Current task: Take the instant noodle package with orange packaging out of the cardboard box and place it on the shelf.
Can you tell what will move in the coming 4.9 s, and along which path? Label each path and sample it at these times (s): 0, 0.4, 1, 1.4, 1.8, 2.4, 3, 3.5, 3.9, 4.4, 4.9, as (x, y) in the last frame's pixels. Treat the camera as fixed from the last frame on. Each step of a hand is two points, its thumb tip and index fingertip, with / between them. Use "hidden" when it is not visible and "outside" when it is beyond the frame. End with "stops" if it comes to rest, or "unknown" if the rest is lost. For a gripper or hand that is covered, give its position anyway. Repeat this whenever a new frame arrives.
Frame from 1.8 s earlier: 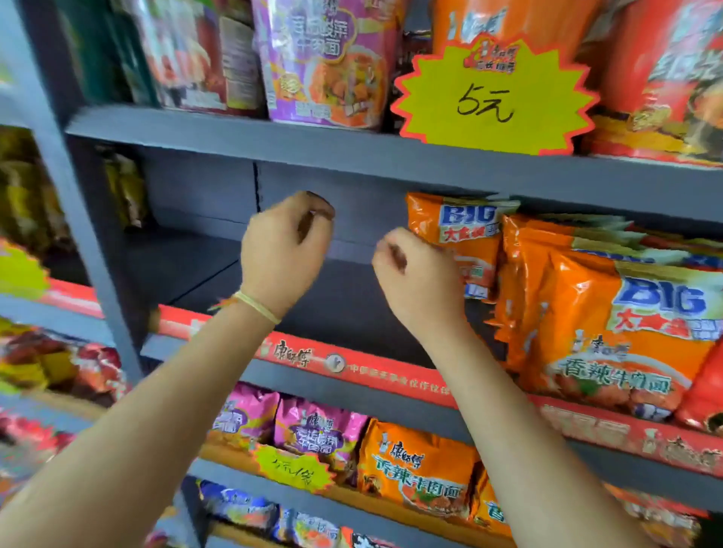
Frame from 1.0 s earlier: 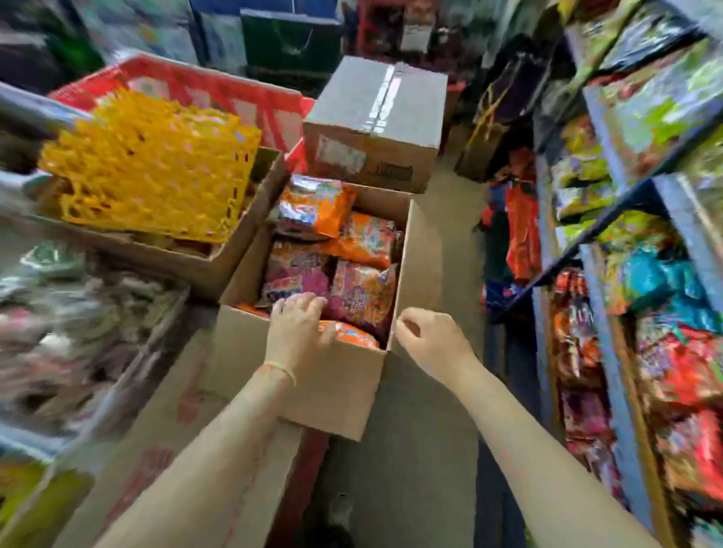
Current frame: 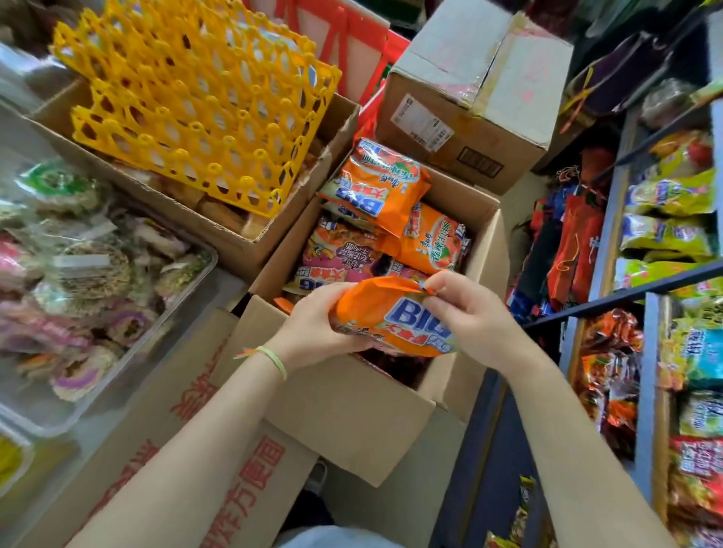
orange instant noodle packet: (395, 318) (372, 314) (254, 348) (257, 346) (260, 346) (294, 317) (475, 412) outside hidden hidden hidden
orange instant noodle packet: (286, 305) hidden hidden hidden hidden (420, 265) (557, 510) hidden hidden hidden hidden
left hand: (380, 338)/(366, 283) (365, 316)/(360, 276) (247, 340)/(236, 333) (245, 337)/(240, 333) (246, 335)/(240, 332) (285, 303)/(266, 295) (543, 490)/(509, 407) unknown
right hand: (422, 298)/(422, 300) (403, 274)/(413, 247) (329, 320)/(336, 319) (310, 331)/(327, 334) (321, 320)/(321, 325) (453, 196)/(451, 218) (558, 366)/(546, 385) unknown

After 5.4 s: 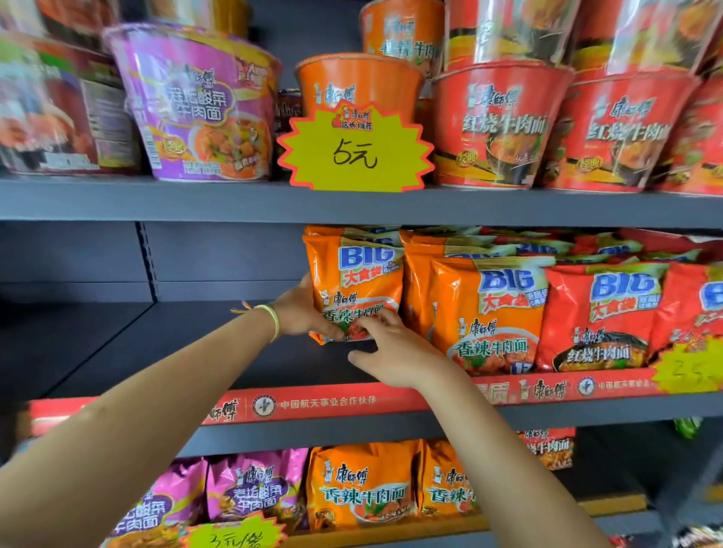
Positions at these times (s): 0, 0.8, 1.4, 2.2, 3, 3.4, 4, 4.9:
orange instant noodle packet: (357, 284) (376, 288) hidden hidden hidden hidden hidden hidden
left hand: (345, 341)/(335, 284) (240, 300)/(258, 294) unknown
right hand: (347, 348)/(354, 314) (301, 371)/(299, 380) unknown

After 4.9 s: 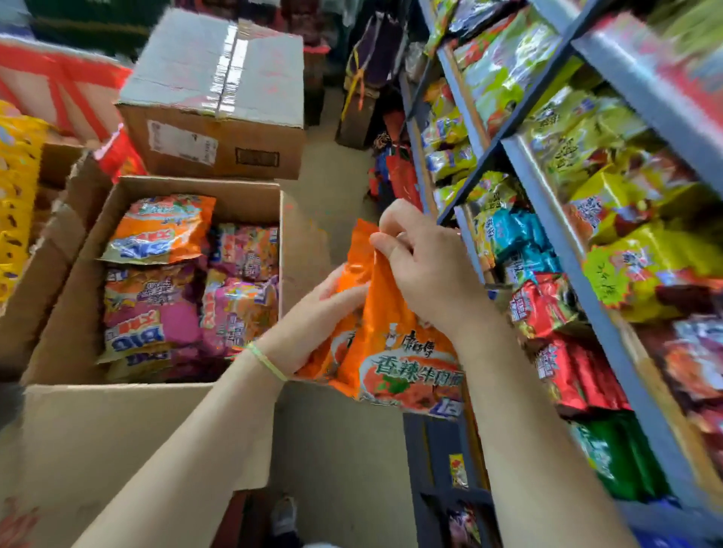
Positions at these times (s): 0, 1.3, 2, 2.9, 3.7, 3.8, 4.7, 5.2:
orange instant noodle packet: (162, 229) (162, 229) (162, 229) (162, 229) (162, 229) (162, 229) (184, 222) (294, 324)

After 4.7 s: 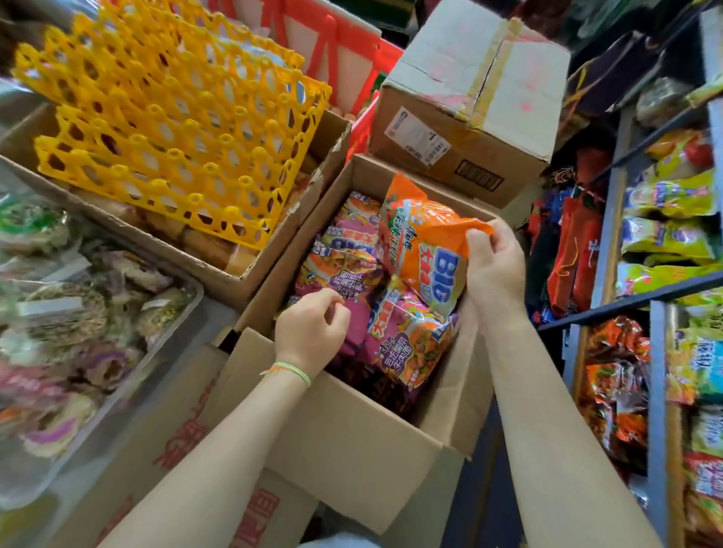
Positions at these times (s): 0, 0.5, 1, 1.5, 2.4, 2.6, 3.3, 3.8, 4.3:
orange instant noodle packet: (427, 244) (566, 462) hidden hidden hidden hidden hidden hidden hidden
left hand: (339, 303)/(340, 308) (578, 468)/(560, 399) unknown
right hand: (473, 226)/(471, 246) (599, 341)/(595, 365) unknown

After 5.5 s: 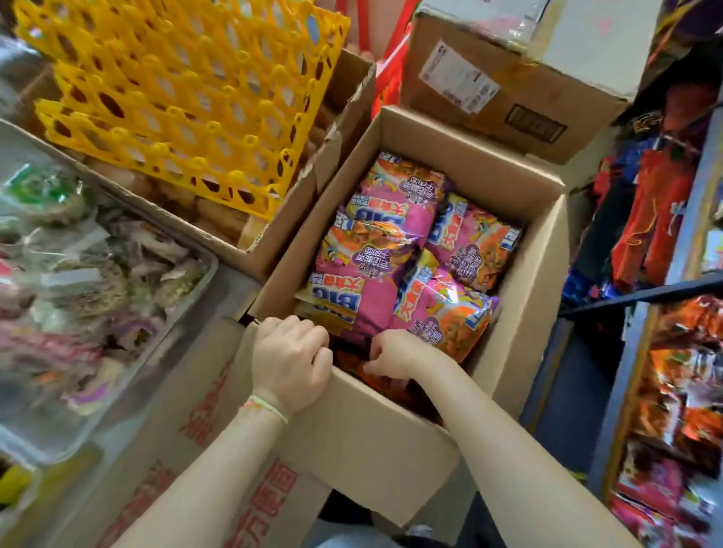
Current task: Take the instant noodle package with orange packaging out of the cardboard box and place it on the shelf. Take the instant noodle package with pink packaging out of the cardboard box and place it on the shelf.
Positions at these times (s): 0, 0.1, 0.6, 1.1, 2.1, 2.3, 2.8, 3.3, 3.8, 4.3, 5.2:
orange instant noodle packet: (364, 372) (356, 366) (375, 362) (522, 322) hidden hidden hidden hidden hidden hidden hidden
left hand: (318, 340)/(317, 352) (319, 337)/(318, 349) (331, 323)/(332, 323) (460, 343)/(433, 266) unknown
right hand: (372, 364)/(377, 363) (378, 373)/(376, 366) (401, 357)/(396, 363) (642, 284)/(631, 305) unknown

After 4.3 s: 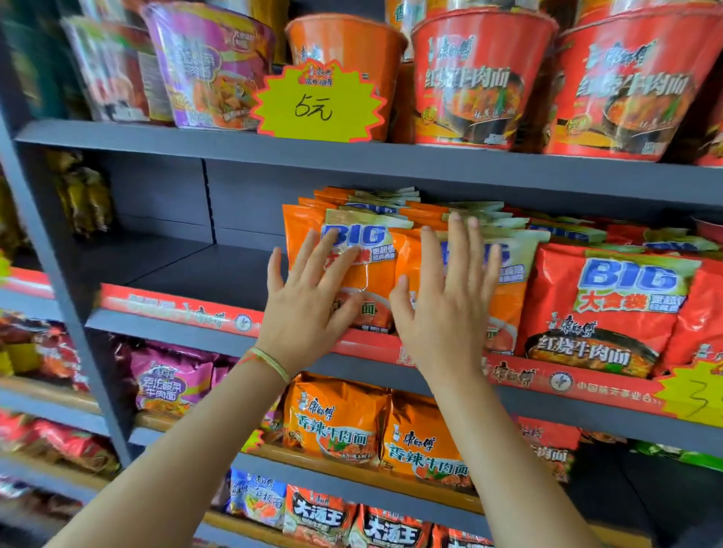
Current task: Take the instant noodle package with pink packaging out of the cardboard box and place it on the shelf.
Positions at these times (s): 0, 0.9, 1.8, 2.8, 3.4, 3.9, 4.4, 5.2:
right hand: (406, 270)/(428, 231) outside unknown

